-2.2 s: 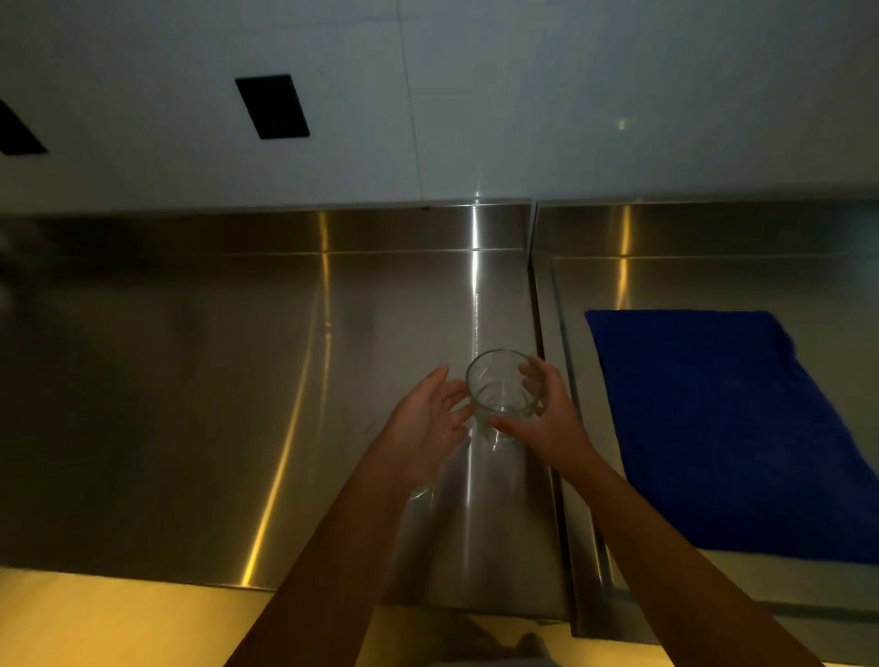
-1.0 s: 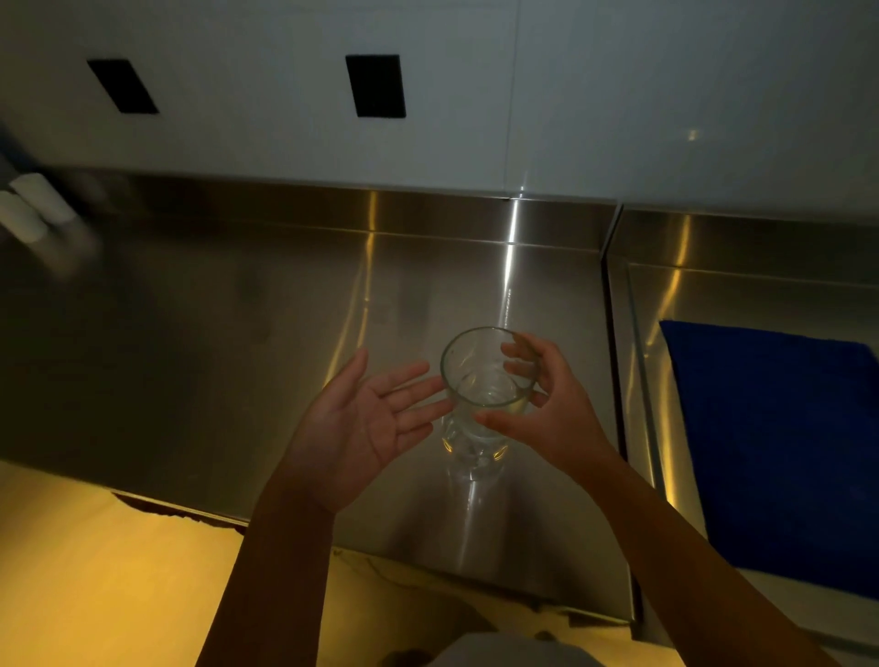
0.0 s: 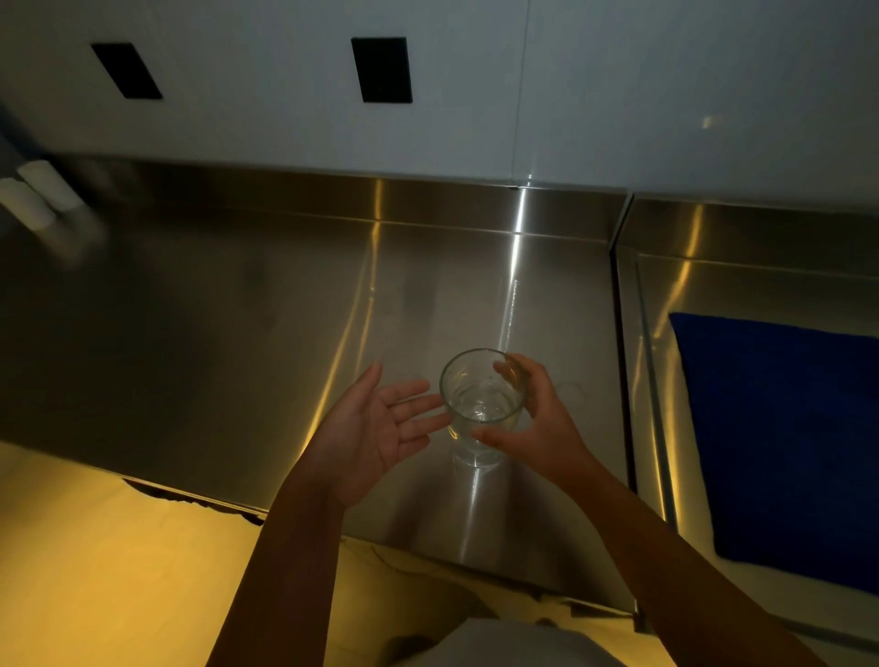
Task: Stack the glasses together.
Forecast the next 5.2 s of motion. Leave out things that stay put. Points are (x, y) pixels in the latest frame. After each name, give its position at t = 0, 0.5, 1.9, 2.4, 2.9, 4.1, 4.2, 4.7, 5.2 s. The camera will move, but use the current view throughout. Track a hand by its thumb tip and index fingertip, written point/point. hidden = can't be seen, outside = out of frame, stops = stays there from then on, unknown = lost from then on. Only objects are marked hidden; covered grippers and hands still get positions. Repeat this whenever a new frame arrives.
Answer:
tall flared clear glass: (483, 393) (483, 394) (381, 358) (127, 414) outside outside outside outside outside
short rounded clear glass: (478, 436) (481, 434) (393, 407) (159, 467) outside outside outside outside outside
left hand: (381, 363)/(435, 387) (407, 387)/(455, 410) (306, 411)/(368, 406) (28, 490)/(140, 466) outside outside outside outside outside
right hand: (467, 438)/(500, 356) (469, 461)/(493, 376) (378, 441)/(374, 355) (113, 517)/(117, 413) outside outside outside outside outside

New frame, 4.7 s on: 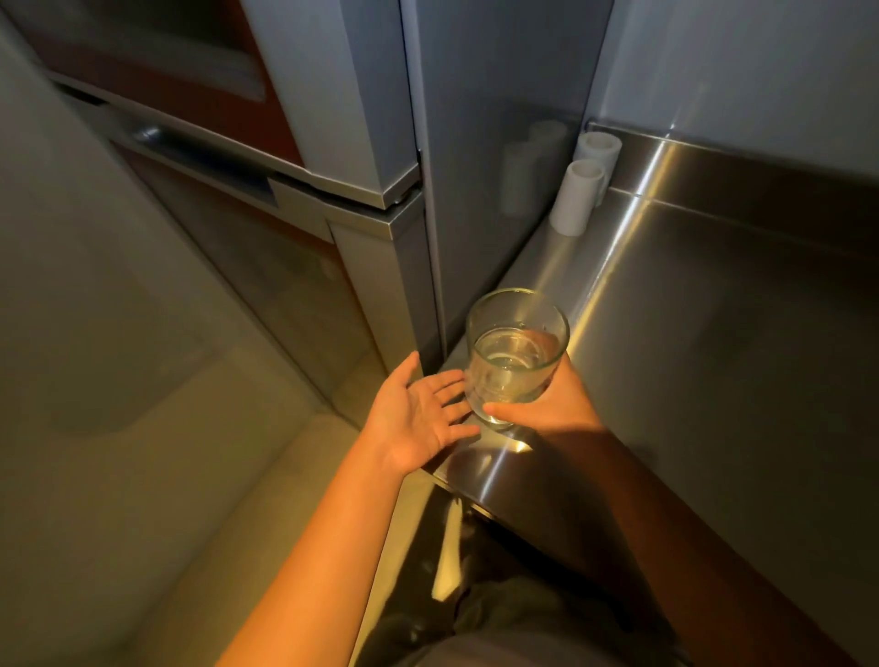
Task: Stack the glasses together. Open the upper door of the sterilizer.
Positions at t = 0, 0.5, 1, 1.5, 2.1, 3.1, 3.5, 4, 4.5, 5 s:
tall flared clear glass: (515, 344) (513, 321) (504, 319) (505, 317) (472, 341) stops
short rounded clear glass: (507, 388) (506, 363) (497, 361) (497, 360) (478, 364) stops
red-framed glass upper sterilizer door: (185, 69) (185, 69) (185, 69) (185, 69) (185, 69) (185, 69) (185, 69) (185, 69) (185, 69) outside
left hand: (424, 356)/(471, 376) (429, 333)/(477, 355) (433, 334)/(472, 351) (431, 344)/(459, 354) (293, 398)/(353, 395) (94, 219)/(140, 215) (71, 164)/(128, 170) (49, 113)/(105, 135) (2, 87)/(90, 121) outside/(77, 106)
right hand: (484, 412)/(510, 341) (488, 377)/(517, 317) (475, 375)/(506, 315) (471, 385)/(515, 330) (400, 427)/(420, 384) (147, 200)/(166, 190) (146, 126)/(157, 130) (142, 112)/(161, 108) (128, 98)/(171, 111) (126, 106)/(156, 100)

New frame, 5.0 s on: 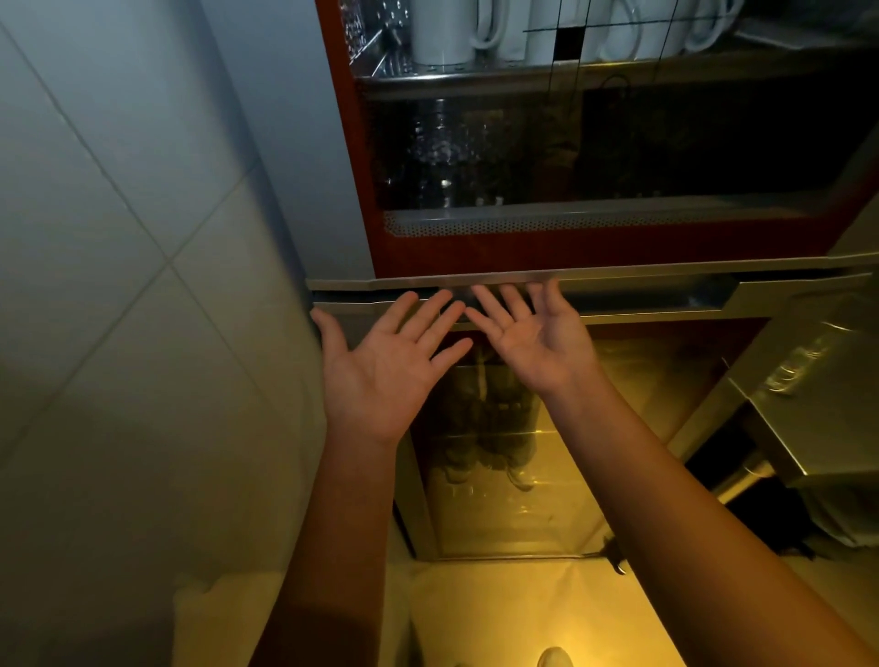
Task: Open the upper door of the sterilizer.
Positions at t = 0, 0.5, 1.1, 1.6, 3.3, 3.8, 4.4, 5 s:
red-framed glass upper sterilizer door: (597, 131) (602, 116) (601, 115) (597, 114) (718, 260) outside stops
left hand: (331, 301)/(430, 302) (327, 277)/(418, 295) (337, 273)/(405, 288) (347, 277)/(402, 285) outside/(487, 609) outside/(675, 649) outside/(699, 586) (704, 458)/(696, 364)
right hand: (539, 277)/(509, 267) (540, 278)/(509, 275) (536, 278)/(514, 279) (536, 274)/(511, 276) outside/(841, 620) outside outside/(866, 602) (732, 442)/(727, 368)

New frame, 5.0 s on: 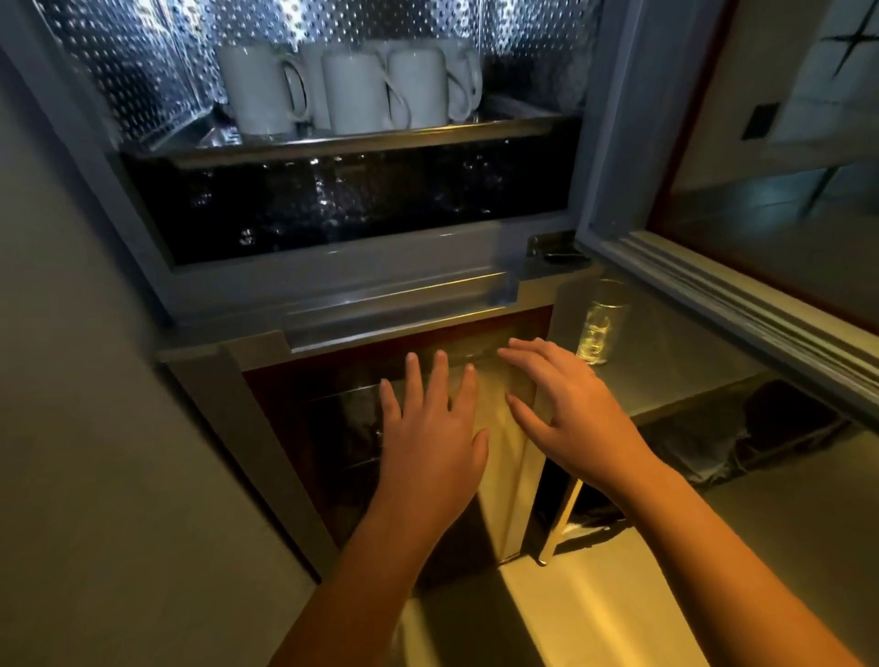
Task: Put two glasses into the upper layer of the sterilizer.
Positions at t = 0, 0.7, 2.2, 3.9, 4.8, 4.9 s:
tall flared clear glass: (604, 314) (604, 314) (604, 314) (614, 317) (568, 359) (550, 346)
left hand: (487, 412)/(471, 343) (494, 365)/(488, 310) (598, 362)/(598, 324) (605, 360)/(605, 325) (538, 358)/(528, 300) (524, 349)/(509, 283)
right hand: (501, 395)/(491, 342) (498, 375)/(496, 326) (599, 335)/(606, 338) (613, 304)/(614, 311) (528, 353)/(591, 306) (511, 343)/(575, 291)

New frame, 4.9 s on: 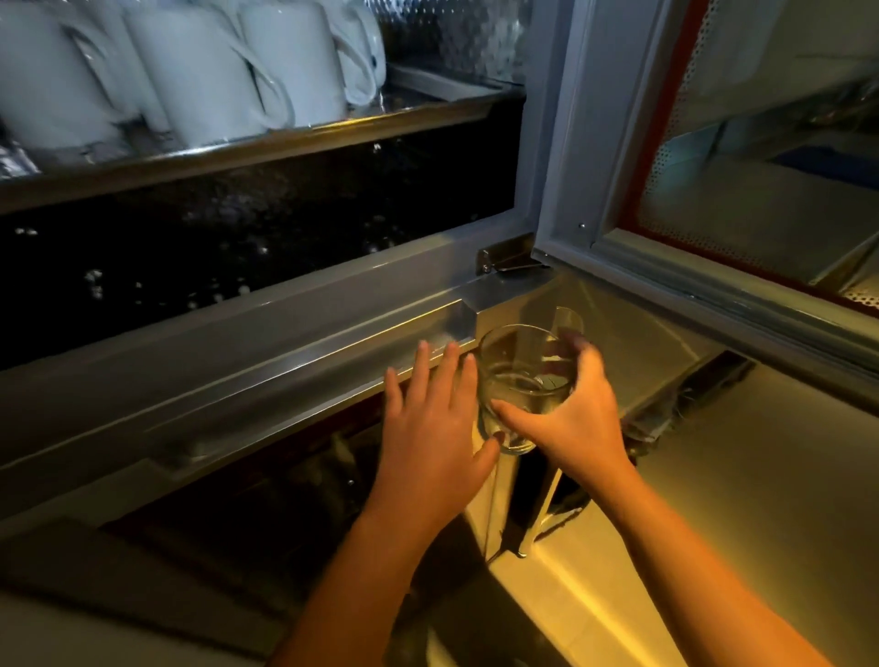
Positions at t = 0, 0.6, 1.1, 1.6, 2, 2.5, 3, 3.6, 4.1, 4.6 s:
tall flared clear glass: (525, 382) (412, 273) (330, 140) (237, 72) (130, 92) (48, 88) (5, 100) outside outside (8, 140)
left hand: (505, 412)/(473, 327) (396, 320)/(302, 196) (296, 170)/outside (201, 135)/outside (59, 155)/outside (24, 228)/outside (17, 250)/outside (28, 267)/outside (15, 232)/outside (110, 271)/(55, 205)
right hand: (486, 403)/(551, 322) (354, 296)/(427, 184) (227, 111)/outside outside outside outside outside outside outside (17, 130)/(13, 78)

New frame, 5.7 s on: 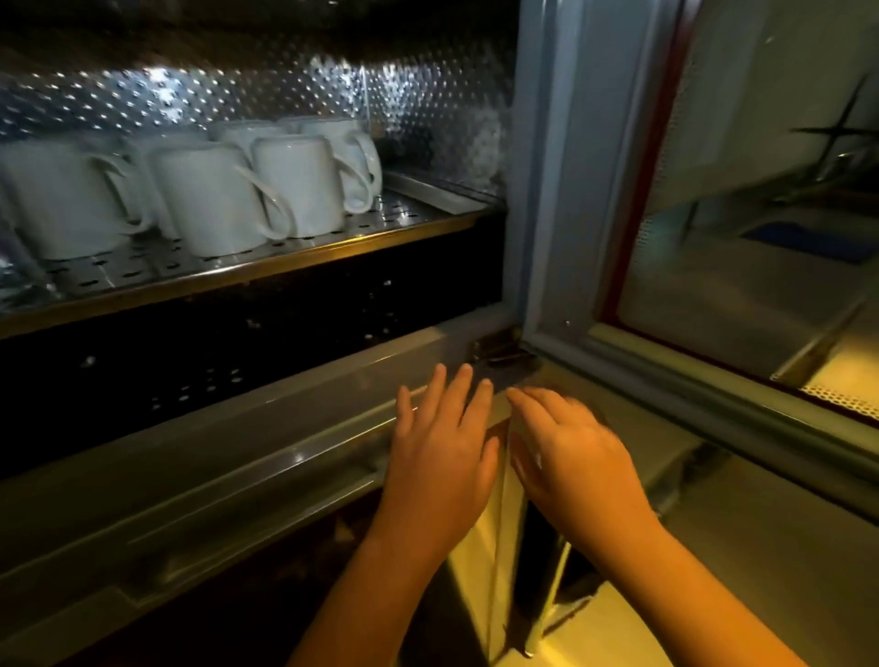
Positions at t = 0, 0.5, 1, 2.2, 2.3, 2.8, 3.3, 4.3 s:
short rounded clear glass: hidden (552, 413) (552, 413) (552, 413) (552, 413) (562, 424) (596, 456) (446, 386)
left hand: (493, 438)/(479, 389) (554, 512)/(550, 477) (572, 510)/(568, 459) (565, 478)/(565, 452) (563, 481)/(564, 454) (558, 496)/(561, 468) (545, 478)/(549, 465) (376, 404)/(451, 400)
right hand: (514, 454)/(512, 400) (584, 487)/(586, 431) (581, 491)/(587, 457) (542, 423)/(563, 378) (541, 422)/(569, 375) (539, 432)/(581, 398) (568, 476)/(616, 429) (404, 445)/(458, 318)

